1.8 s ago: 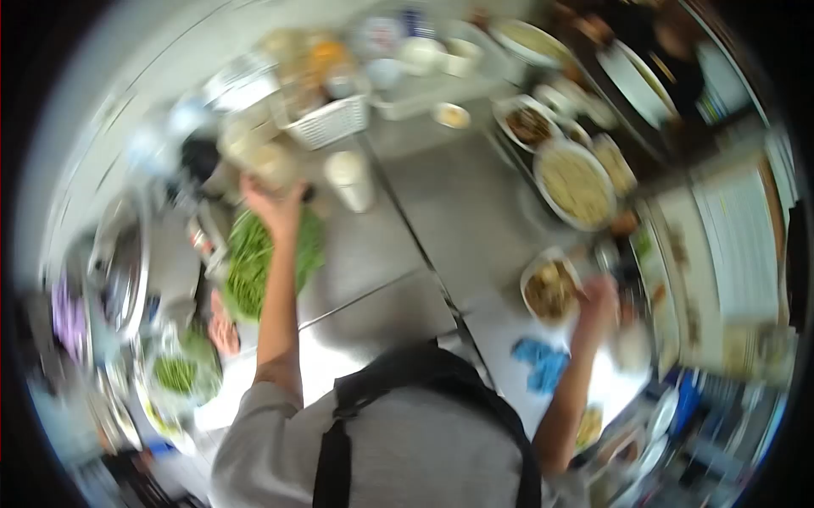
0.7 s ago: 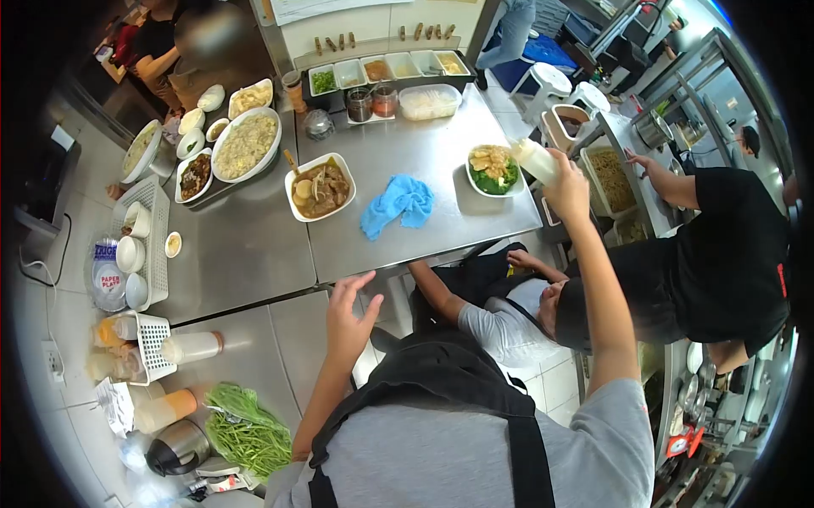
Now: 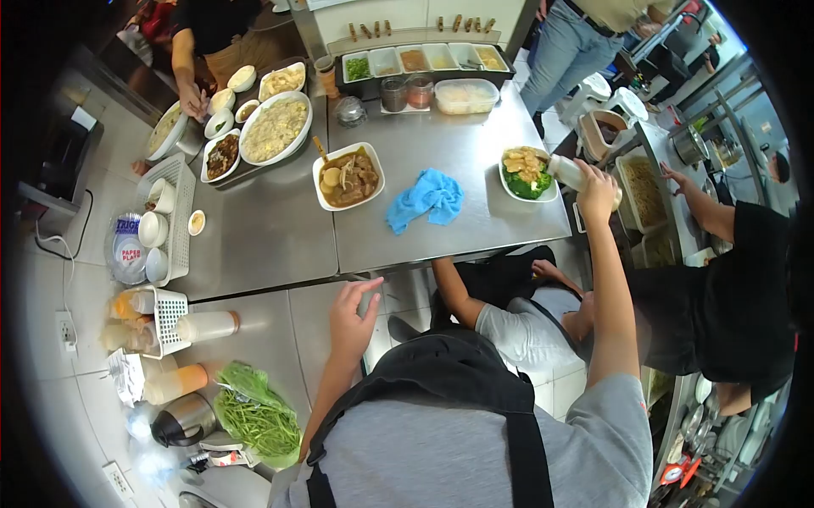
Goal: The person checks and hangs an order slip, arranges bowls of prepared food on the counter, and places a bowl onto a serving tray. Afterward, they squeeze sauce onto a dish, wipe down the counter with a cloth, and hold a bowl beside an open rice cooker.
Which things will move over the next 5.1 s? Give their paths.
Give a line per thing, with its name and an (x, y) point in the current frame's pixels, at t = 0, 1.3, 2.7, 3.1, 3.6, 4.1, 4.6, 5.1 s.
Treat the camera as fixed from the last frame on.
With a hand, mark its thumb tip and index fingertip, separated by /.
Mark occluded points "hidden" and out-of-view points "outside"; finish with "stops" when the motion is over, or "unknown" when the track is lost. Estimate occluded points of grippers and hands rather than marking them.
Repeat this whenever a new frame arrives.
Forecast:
dark-capped sauce squeeze bottle: (579, 178) (183, 363) (177, 356) stops
square white bowl of brown stew: (348, 177) (294, 200) (256, 208) stops
square white bowl of broccoli: (528, 174) (528, 174) (528, 174) (526, 173) (397, 155) (364, 162) (346, 190) (335, 220)
blue cloth: (426, 199) (426, 199) (426, 199) (426, 199) (426, 199) (479, 131) (443, 240) (433, 169)
wooden clothespin: hidden (212, 261) hidden hidden (436, 157) (441, 183) (448, 218) (389, 137)
left hand: (377, 297)/(378, 282) (185, 357)/(173, 368) (395, 279)/(388, 256) (394, 293)/(397, 274) (375, 213)/(368, 203) (351, 195)/(351, 194) (324, 220)/(322, 215) (304, 228)/(304, 221)
right hand: (590, 182)/(580, 161) (319, 207)/(317, 209) (392, 236)/(382, 236) (549, 192)/(546, 193) (432, 166)/(440, 157) (475, 134)/(475, 127) (448, 225)/(455, 229) (408, 141)/(428, 139)

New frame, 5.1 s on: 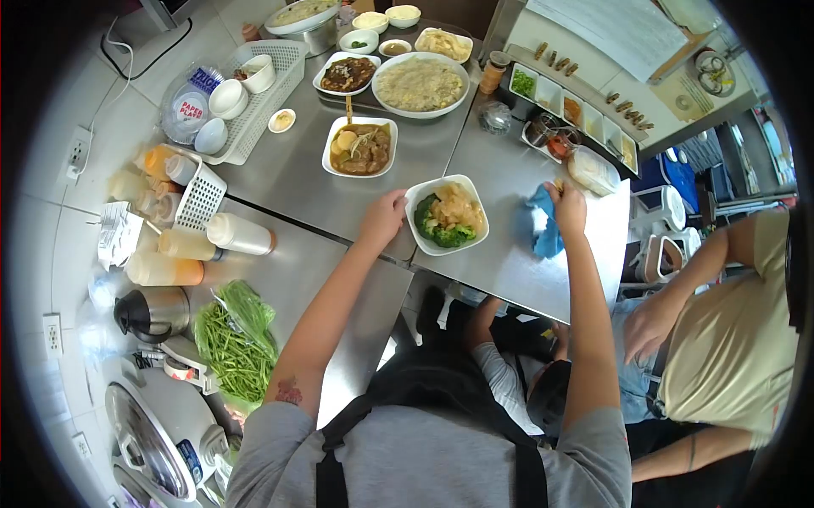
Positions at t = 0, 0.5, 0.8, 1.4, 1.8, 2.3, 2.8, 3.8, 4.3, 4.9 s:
square white bowl of broccoli: (446, 215) (460, 222) (462, 224) (456, 222) (459, 212) (498, 213) stops
blue cloth: (546, 222) (475, 179) (483, 189) (466, 181) (486, 236) (477, 266) (461, 303) (327, 307) stops
wooden clothespin: (557, 185) (533, 182) (520, 180) (496, 177) hidden hidden hidden (423, 273) (444, 186) (467, 140)
left hand: (407, 201)/(408, 193) (444, 181)/(436, 181) (458, 182)/(450, 181) (449, 179)/(439, 179) (427, 190)/(429, 186) (470, 256)/(469, 267) (455, 279)/(461, 274) unknown
right hand: (544, 186)/(559, 195) (461, 156)/(465, 150) (476, 172)/(477, 162) (480, 182)/(476, 184) (504, 230)/(499, 228) (484, 263)/(479, 256) (443, 298)/(450, 294) (437, 218)/(407, 228) (441, 152)/(414, 167) (475, 104)/(443, 99)

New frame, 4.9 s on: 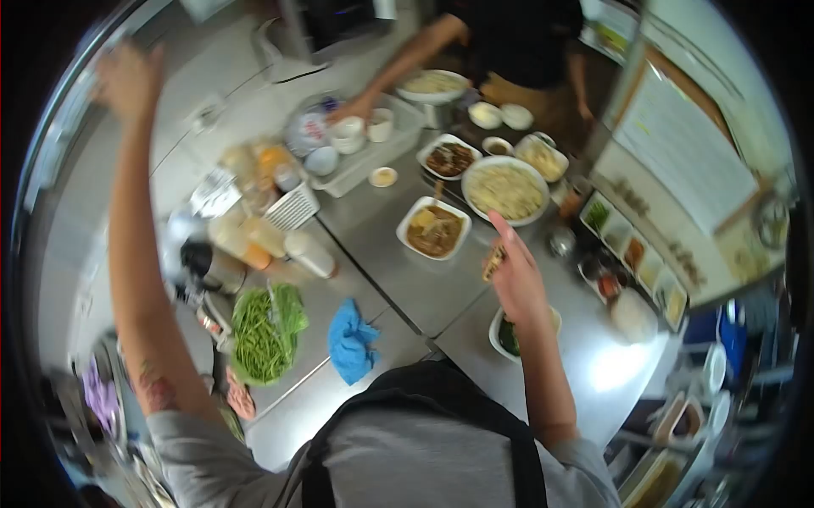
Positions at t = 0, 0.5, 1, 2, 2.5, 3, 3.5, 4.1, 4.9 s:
wooden clothespin: (492, 262) (569, 231) (664, 232) hidden hidden hidden hidden hidden hidden
left hand: (156, 47)/(134, 32) (158, 45)/(146, 26) (164, 40)/(153, 19) unknown
right hand: (511, 234)/(492, 220) (597, 240)/(588, 227) (667, 230)/(670, 226) unknown

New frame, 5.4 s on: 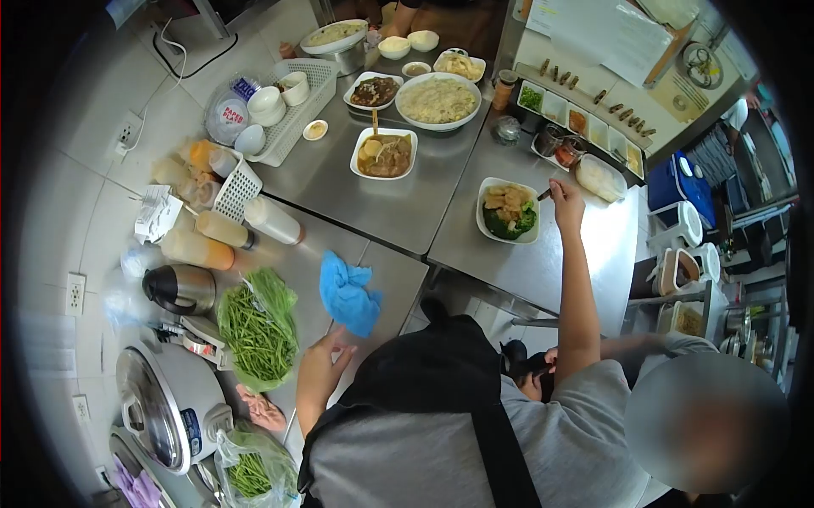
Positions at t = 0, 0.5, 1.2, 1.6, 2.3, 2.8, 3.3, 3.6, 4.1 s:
small round white bowl: (251, 140) (251, 140) (250, 138) (241, 124) (250, 431) (236, 499) outside outside outside
steel rice cooker lid: (149, 406) (149, 406) (149, 406) (149, 406) (149, 406) (156, 419) (135, 488) stops
left hand: (353, 351)/(343, 329) (340, 341)/(328, 321) (340, 342)/(328, 337) (301, 312)/(300, 302) (229, 444)/(231, 416) outside/(229, 490) outside outside outside
right hand: (552, 183)/(552, 179) (493, 111)/(497, 110) (261, 149)/(257, 146) (267, 128)/(265, 126) (165, 420)/(157, 419) (125, 415)/(115, 413) (117, 488)/(109, 482) (121, 488)/(112, 481) outside

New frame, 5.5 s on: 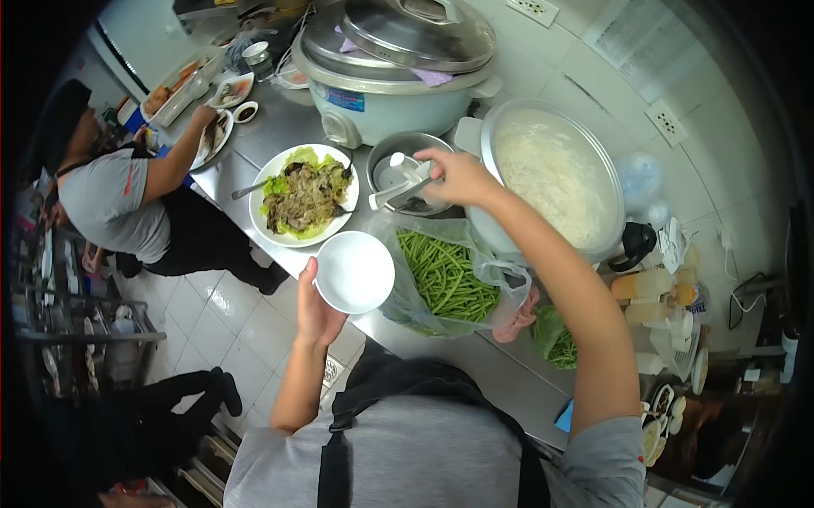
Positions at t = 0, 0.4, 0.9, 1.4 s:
small round white bowl: (354, 272) (325, 235) (326, 212) (331, 225)
white rice paddle: (404, 178) (405, 179) (429, 175) (417, 153)
left hand: (306, 258)/(346, 245) (281, 219)/(319, 212) (284, 194)/(323, 190) (292, 205)/(328, 201)
right hand: (425, 187)/(421, 158) (398, 164)/(403, 149) (425, 152)/(428, 134) (406, 188)/(394, 172)

